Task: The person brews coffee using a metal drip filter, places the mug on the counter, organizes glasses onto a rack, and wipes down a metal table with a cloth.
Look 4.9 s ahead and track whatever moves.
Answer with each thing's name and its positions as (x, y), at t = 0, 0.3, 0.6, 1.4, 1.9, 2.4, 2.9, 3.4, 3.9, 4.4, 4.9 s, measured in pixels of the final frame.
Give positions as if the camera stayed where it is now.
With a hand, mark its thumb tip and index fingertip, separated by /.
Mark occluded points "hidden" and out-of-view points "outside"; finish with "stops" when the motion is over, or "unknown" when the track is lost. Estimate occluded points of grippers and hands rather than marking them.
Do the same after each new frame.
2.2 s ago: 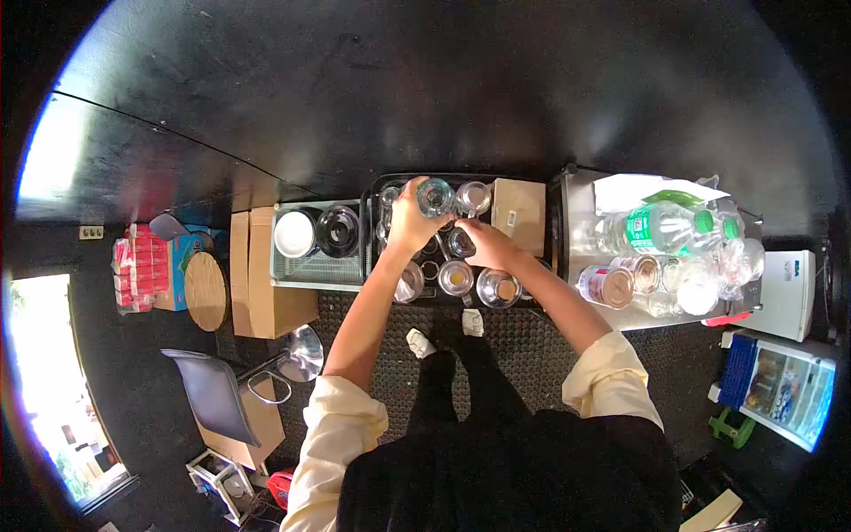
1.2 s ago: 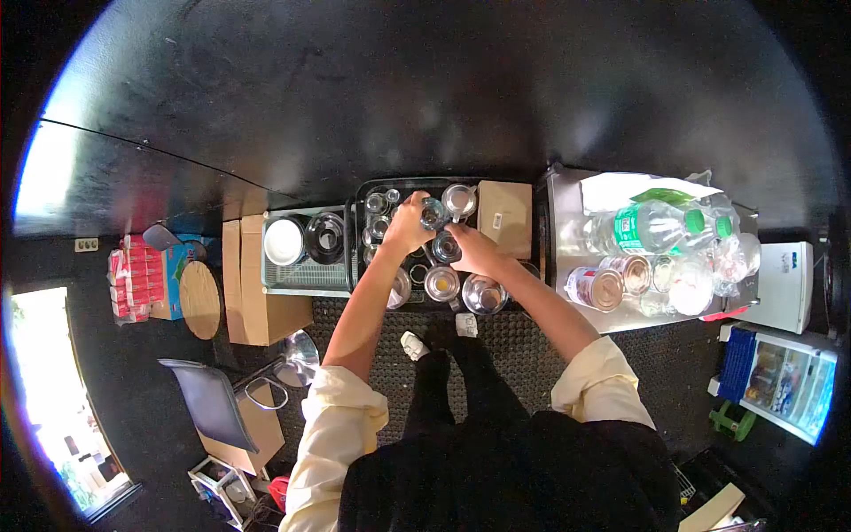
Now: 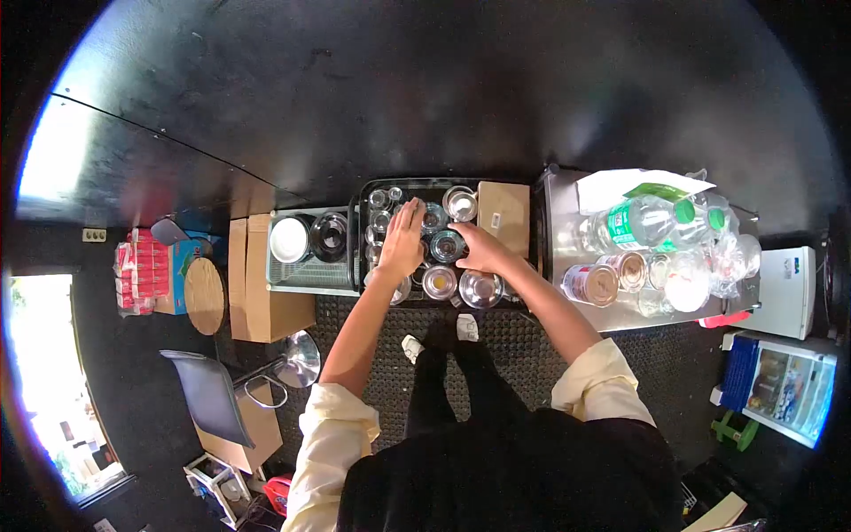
left hand: (418, 240)/(422, 200) (423, 249)/(425, 212) (422, 324)/(417, 293) (406, 426)/(404, 419) (552, 400)/(554, 388) (682, 359)/(687, 347) (758, 308)/(764, 296) (754, 295)/(756, 286) (736, 312)/(733, 301) (744, 274)/(720, 267) (757, 274)/(746, 262)
right hand: (456, 259)/(449, 222) (454, 246)/(456, 222) (514, 279)/(517, 273) (520, 466)/(522, 468) (575, 459)/(572, 461) (623, 420)/(621, 422) (742, 318)/(752, 306) (743, 269)/(751, 240) (756, 262)/(761, 234) (753, 277)/(758, 245) (752, 281)/(760, 254)

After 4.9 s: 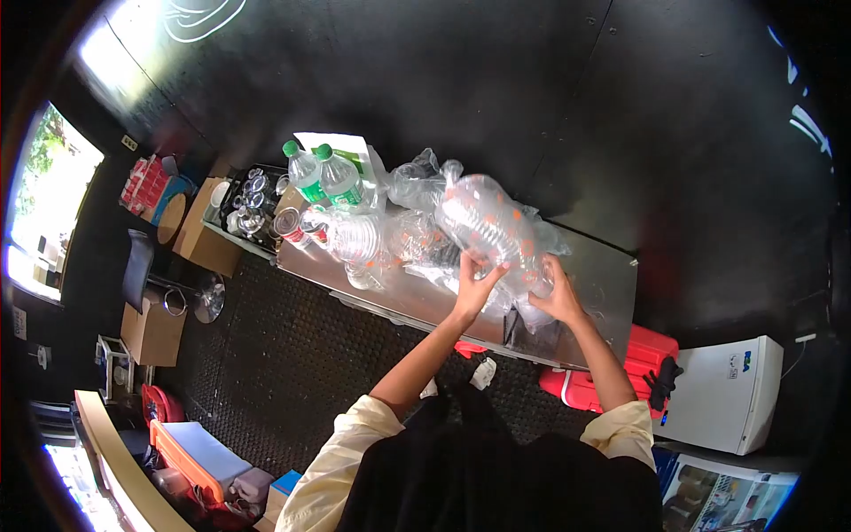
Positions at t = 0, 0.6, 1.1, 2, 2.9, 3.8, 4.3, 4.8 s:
orange-printed plastic sleeve of clear lids: (495, 233) (403, 147) (411, 156) stops
dark gray cleaning cloth: (532, 332) (532, 332) (532, 332) (535, 328) (652, 308) (609, 268) (595, 274) (606, 300)
left hand: (505, 262)/(486, 246) (402, 144)/(381, 144) (454, 250)/(440, 211) (543, 340)/(540, 304) (671, 299)/(667, 291) (533, 321)/(528, 302) (513, 335)/(505, 320) (515, 342)/(512, 325)
right hand: (529, 291)/(542, 251) (447, 202)/(448, 162) (483, 291)/(486, 265) (548, 329)/(548, 314) (669, 314)/(669, 305) (609, 268)/(608, 252) (590, 278)/(591, 261) (601, 296)/(611, 280)

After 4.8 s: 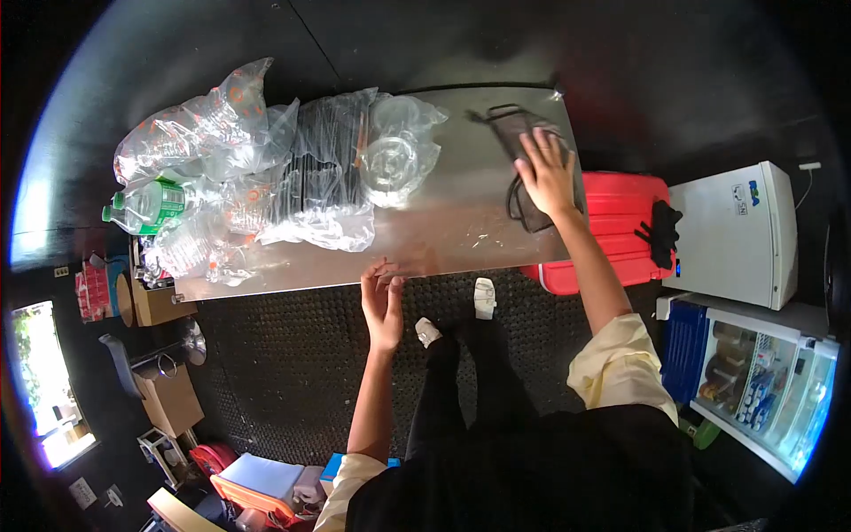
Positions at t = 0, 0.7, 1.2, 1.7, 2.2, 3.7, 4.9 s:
dark gray cleaning cloth: (529, 160) (388, 262) (521, 192) (524, 136) (460, 184) (533, 143) (549, 222)
small clear bag of dome lids: (396, 153) (396, 153) (396, 153) (411, 127) (384, 114) (385, 148) (385, 148)
left hand: (396, 276)/(384, 255) (371, 289)/(362, 271) (409, 250)/(401, 229) (420, 166)/(406, 116) (387, 128)/(365, 103) (378, 240)/(367, 207) (366, 235)/(358, 202)
right hand: (517, 157)/(523, 130) (376, 287)/(364, 261) (494, 207)/(504, 175) (502, 140)/(504, 115) (443, 215)/(424, 199) (519, 119)/(541, 97) (538, 211)/(560, 189)

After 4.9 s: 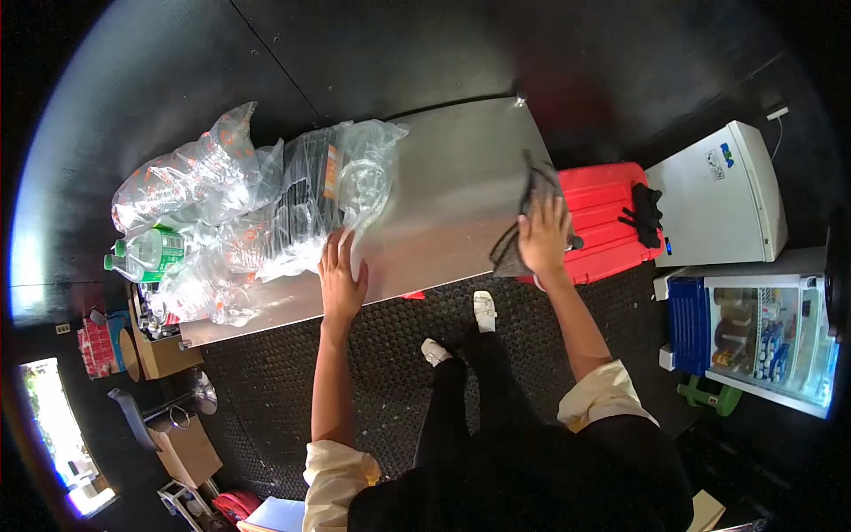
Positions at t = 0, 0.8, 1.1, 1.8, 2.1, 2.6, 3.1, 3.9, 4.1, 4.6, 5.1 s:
dark gray cleaning cloth: (531, 219) (491, 147) (537, 195) (436, 224) (401, 273) (444, 243) (485, 150) (390, 273) (418, 280) (525, 271) (466, 454)
left hand: (362, 258)/(351, 227) (417, 221)/(413, 197) (395, 247)/(384, 222) (370, 288)/(356, 259) (372, 282)/(354, 254) (392, 272)/(375, 250) (391, 256)/(375, 231) (343, 355)/(320, 339) (339, 379)/(316, 366) (414, 430)/(387, 418) (439, 466)/(421, 426)
right hand: (518, 212)/(536, 188) (475, 126)/(490, 104) (528, 173)/(551, 157) (418, 226)/(415, 196) (405, 299)/(395, 272) (429, 268)/(420, 240) (477, 124)/(492, 106) (375, 293)/(366, 267) (425, 289)/(413, 267) (523, 268)/(521, 250) (485, 453)/(453, 432)

